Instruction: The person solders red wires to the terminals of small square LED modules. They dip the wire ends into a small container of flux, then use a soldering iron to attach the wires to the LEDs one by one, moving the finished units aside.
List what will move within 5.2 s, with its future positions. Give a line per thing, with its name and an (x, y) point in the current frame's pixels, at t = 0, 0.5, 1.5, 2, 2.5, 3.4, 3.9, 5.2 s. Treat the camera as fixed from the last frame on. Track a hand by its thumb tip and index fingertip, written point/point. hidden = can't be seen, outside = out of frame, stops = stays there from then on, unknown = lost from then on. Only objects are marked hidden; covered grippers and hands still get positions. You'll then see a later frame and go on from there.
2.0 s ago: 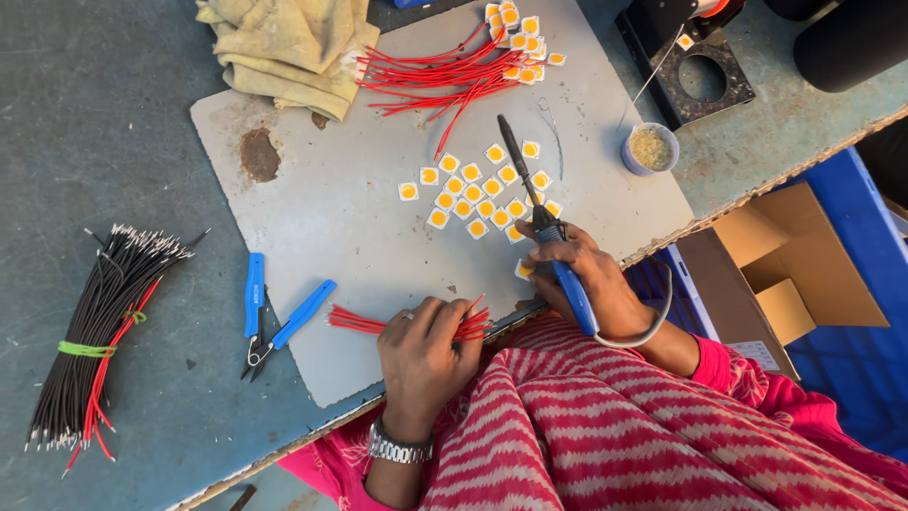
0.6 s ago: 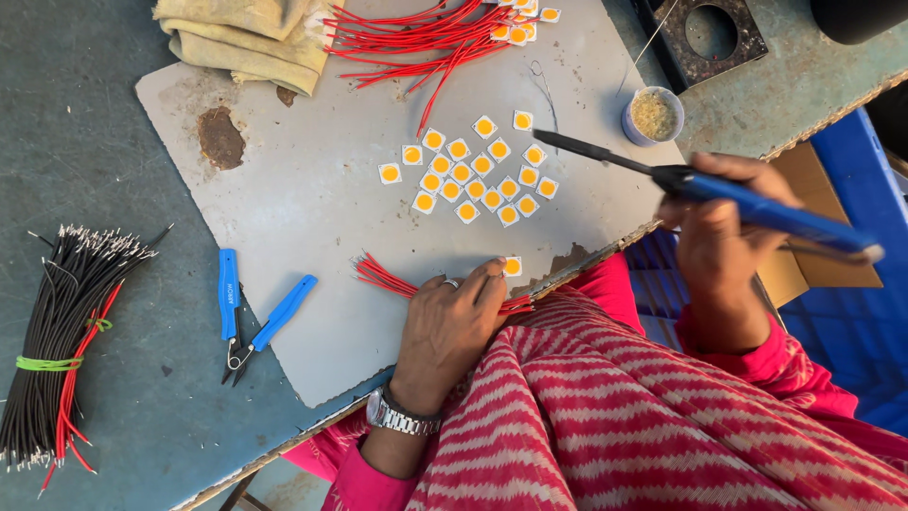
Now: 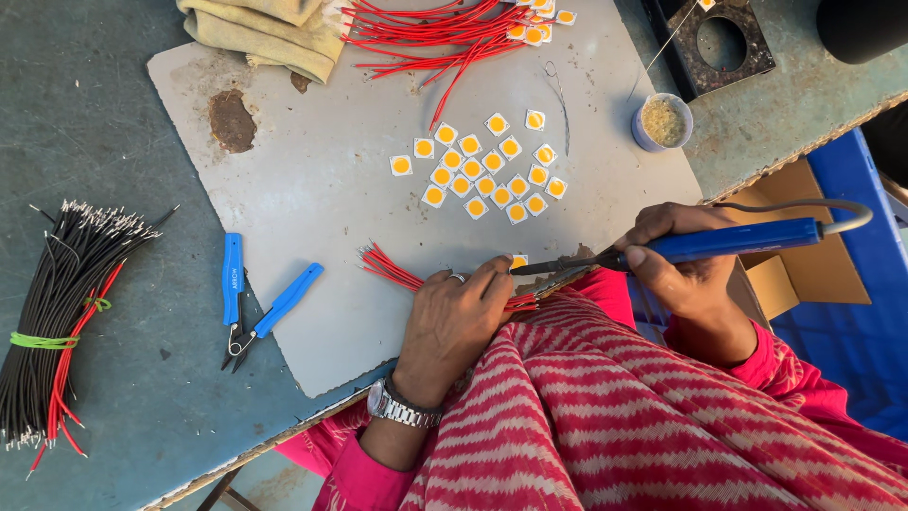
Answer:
blue soldering iron: (674, 248) (659, 271) (688, 127) (686, 123) (645, 191) (622, 225) (665, 238) (649, 226)
small bunch of red wires: (447, 291) (447, 289) (435, 289) (389, 292) (357, 278) (428, 272) (430, 275) (441, 270)
square yellow LED module: (519, 263) (519, 263) (519, 263) (446, 219) (404, 173) (417, 163) stops
left hand: (512, 304)/(497, 285) (512, 302)/(498, 284) (498, 310)/(489, 275) (449, 270)/(436, 262) (413, 259)/(409, 240) (478, 269)/(473, 268) (474, 271)/(474, 267) (489, 267)/(486, 253)
right hand: (633, 251)/(636, 247) (620, 265)/(628, 263) (656, 118)/(660, 119) (653, 119)/(657, 119) (644, 196)/(635, 171) (603, 253)/(605, 204) (652, 233)/(644, 216) (608, 229)/(600, 219)

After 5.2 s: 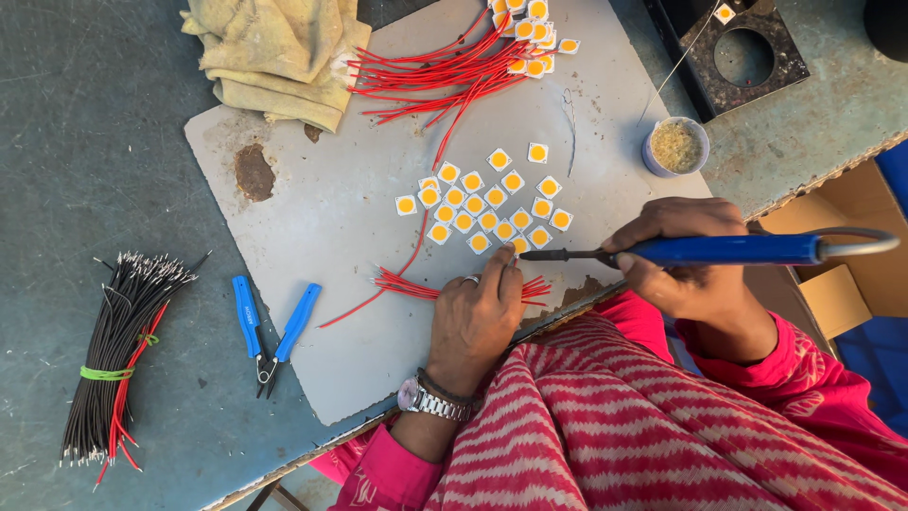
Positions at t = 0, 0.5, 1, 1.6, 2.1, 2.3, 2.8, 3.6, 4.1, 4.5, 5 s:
blue soldering iron: (670, 251) (664, 245) (653, 263) (665, 248) (672, 248) (662, 251) (694, 232) (465, 202) (573, 220) (625, 247) (671, 258)
small bunch of red wires: (461, 291) (462, 289) (462, 288) (463, 285) (464, 283) (464, 285) (465, 284) (342, 307) (416, 310) (409, 300) (417, 296)
square yellow LED module: (519, 244) (519, 244) (519, 244) (519, 244) (519, 244) (519, 244) (520, 247) (346, 214) (393, 150) stops
square yellow LED module: hidden hidden hidden hidden hidden hidden hidden (442, 220) (502, 269) stops
left hand: (508, 287)/(506, 274) (513, 284)/(508, 272) (513, 281)/(504, 270) (518, 283)/(507, 265) (514, 281)/(507, 264) (514, 279)/(508, 263) (513, 284)/(506, 269) (392, 272)/(382, 254) (478, 298)/(472, 282) (477, 301)/(474, 284) (475, 303)/(484, 275)
right hand: (625, 253)/(616, 243) (624, 251)/(614, 239) (620, 264)/(608, 256) (634, 251)/(620, 240) (635, 251)/(623, 239) (629, 253)/(617, 242) (659, 237)/(656, 222) (484, 239)/(452, 215) (564, 256)/(562, 232) (629, 266)/(622, 237) (644, 264)/(634, 251)

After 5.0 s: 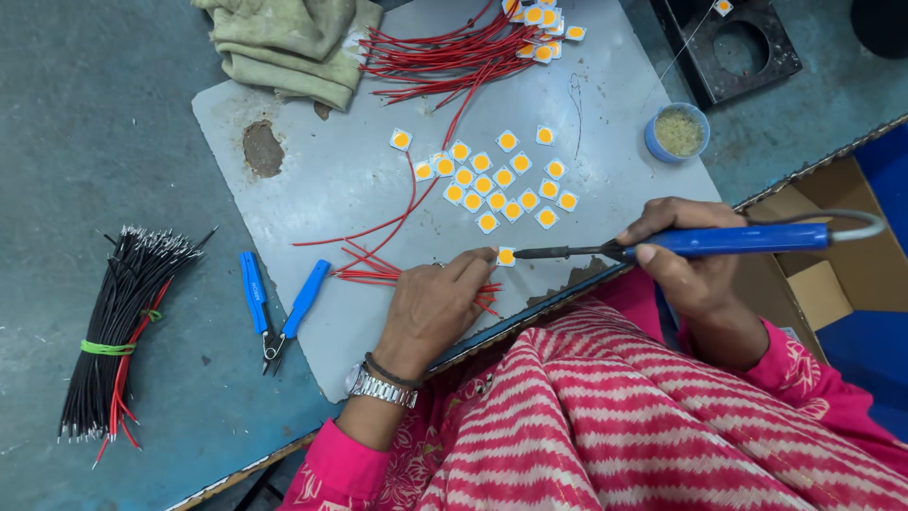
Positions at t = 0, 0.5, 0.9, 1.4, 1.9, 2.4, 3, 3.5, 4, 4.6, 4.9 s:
blue soldering iron: (670, 244) (644, 247) (660, 243) (637, 252) (647, 254) (586, 184) (524, 202) (530, 206) (522, 221) (600, 221) (677, 249)
small bunch of red wires: (418, 284) (423, 283) (424, 284) (426, 281) (426, 280) (425, 283) (371, 281) (416, 285) (431, 281) (438, 287) (442, 287)
square yellow LED module: (506, 255) (506, 255) (506, 255) (506, 255) (506, 255) (505, 255) (423, 190) stops
square yellow LED module: hidden hidden hidden hidden hidden hidden (504, 235) (508, 240) (507, 249) stops
left hand: (476, 292)/(486, 263) (485, 285)/(486, 269) (482, 285)/(483, 273) (481, 284)/(484, 274) (480, 286)/(484, 275) (475, 281)/(478, 269) (428, 261)/(424, 231) (473, 279)/(472, 264) (493, 287)/(484, 269) (494, 297)/(489, 277) (501, 296)/(491, 279)
right hand: (644, 250)/(634, 239) (616, 253)/(605, 242) (630, 251)/(618, 238) (607, 259)/(596, 249) (622, 258)/(612, 248) (572, 212)/(562, 178) (527, 246)/(508, 213) (522, 249)/(515, 212) (514, 261)/(504, 226) (595, 241)/(590, 204) (647, 247)/(643, 242)

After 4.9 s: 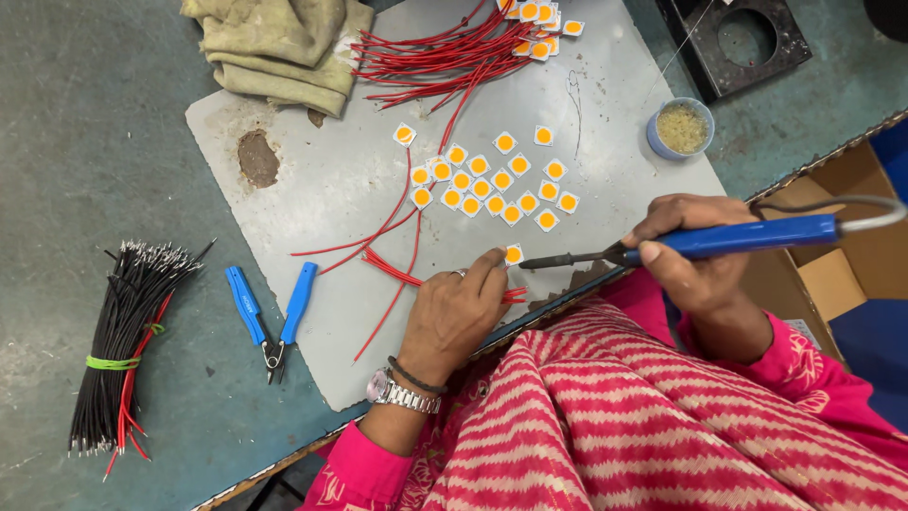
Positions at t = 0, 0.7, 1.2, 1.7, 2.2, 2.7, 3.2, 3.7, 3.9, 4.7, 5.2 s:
blue soldering iron: (678, 246) (647, 264) (654, 262) (651, 258) (648, 254) (667, 248) (666, 247) (650, 198) (584, 166) (528, 117) (561, 125)
small bunch of red wires: (443, 287) (445, 285) (448, 284) (451, 280) (452, 280) (452, 280) (453, 279) (377, 272) (315, 280) (333, 210) (303, 205)
square yellow LED module: (421, 197) (421, 197) (421, 197) (421, 197) (421, 197) (421, 197) (421, 197) (414, 202) (330, 187) (293, 183) (295, 179)
square yellow LED module: (514, 254) (514, 254) (514, 254) (514, 254) (514, 254) (514, 254) (514, 254) (436, 227) (369, 219) (378, 125) (370, 130)
blue-handled wire cutters: (274, 328) (274, 328) (274, 328) (274, 328) (274, 328) (274, 328) (274, 328) (267, 318) (235, 327) (222, 339) (222, 339)
left hand: (502, 294)/(492, 277) (505, 297)/(494, 273) (509, 295)/(497, 273) (510, 293)/(498, 271) (510, 293)/(499, 269) (509, 293)/(499, 272) (511, 291)/(501, 270) (430, 256)/(419, 245) (369, 246)/(357, 237) (366, 145)/(365, 138) (330, 141)/(326, 139)
right hand: (648, 243)/(644, 239) (608, 260)/(609, 255) (614, 258)/(616, 255) (615, 256)/(614, 251) (614, 252)/(610, 245) (632, 245)/(626, 238) (631, 244)/(625, 236) (633, 190)/(628, 178) (576, 179)/(572, 146) (522, 166)/(513, 118) (544, 174)/(548, 129)

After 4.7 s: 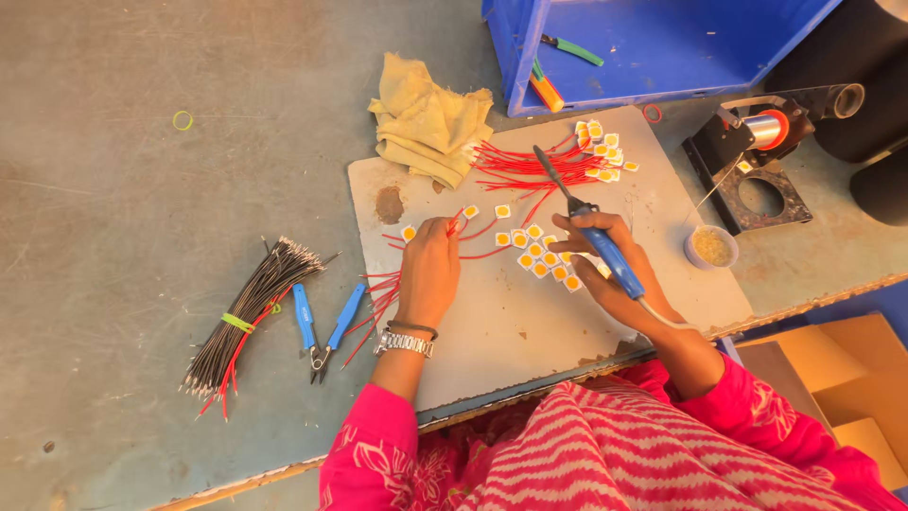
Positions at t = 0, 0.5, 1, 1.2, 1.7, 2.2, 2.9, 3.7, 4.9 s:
blue soldering iron: (587, 227) (613, 237) (630, 244) (628, 250) (625, 259) (618, 259) (622, 265) (555, 300) (646, 324)
small bunch of red wires: (411, 270) (401, 255) (363, 276) (377, 268) (413, 282) (420, 264) (444, 295) (454, 355) (471, 371)
square yellow LED module: (409, 233) (407, 232) (406, 231) (405, 233) (402, 237) (361, 244) stops
left hand: (454, 225)/(452, 221) (439, 212)/(432, 212) (396, 245)/(388, 243) (406, 240)/(401, 238) (460, 269)/(449, 266) (456, 250)/(461, 238) (484, 280)/(480, 264) (498, 348)/(493, 336) (525, 362)/(528, 337)
right hand: (576, 264)/(576, 225) (593, 274)/(603, 238) (607, 283)/(623, 246) (604, 288)/(620, 251) (603, 298)/(613, 258) (597, 299)/(607, 260) (601, 307)/(610, 267) (547, 341)/(546, 306) (647, 345)/(643, 313)

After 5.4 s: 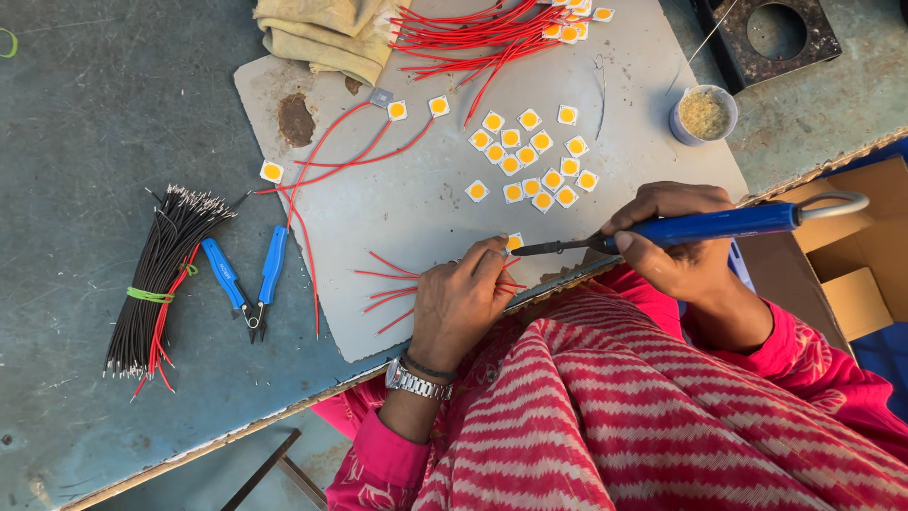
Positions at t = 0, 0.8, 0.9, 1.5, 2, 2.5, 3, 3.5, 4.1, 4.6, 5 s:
blue soldering iron: (655, 233) (681, 224) (679, 224) (646, 236) (687, 213) (740, 131) (729, 128) (676, 213) (651, 221) (679, 207) (565, 156)
small bunch of red wires: (441, 287) (443, 285) (444, 284) (445, 283) (443, 283) (433, 296) (435, 291) (444, 275) (447, 277) (450, 277) (406, 261)
square yellow LED module: (514, 243) (514, 243) (514, 243) (514, 243) (514, 243) (514, 243) (514, 243) (514, 243) (514, 243) (514, 243) (420, 177)
left hand: (499, 271)/(499, 247) (502, 271)/(502, 247) (504, 270)/(501, 253) (505, 269)/(506, 240) (502, 270)/(504, 241) (493, 280)/(491, 263) (496, 277)/(489, 267) (505, 258)/(500, 246) (510, 260)/(507, 235) (512, 264)/(505, 249) (436, 227)/(426, 209)
right hand: (630, 235)/(624, 228) (642, 226)/(636, 219) (642, 226)/(636, 220) (616, 238)/(609, 232) (660, 213)/(655, 208) (720, 123)/(717, 117) (707, 121)/(704, 115) (648, 216)/(642, 209) (626, 225)/(620, 220) (655, 209)/(650, 202) (567, 191)/(553, 158)

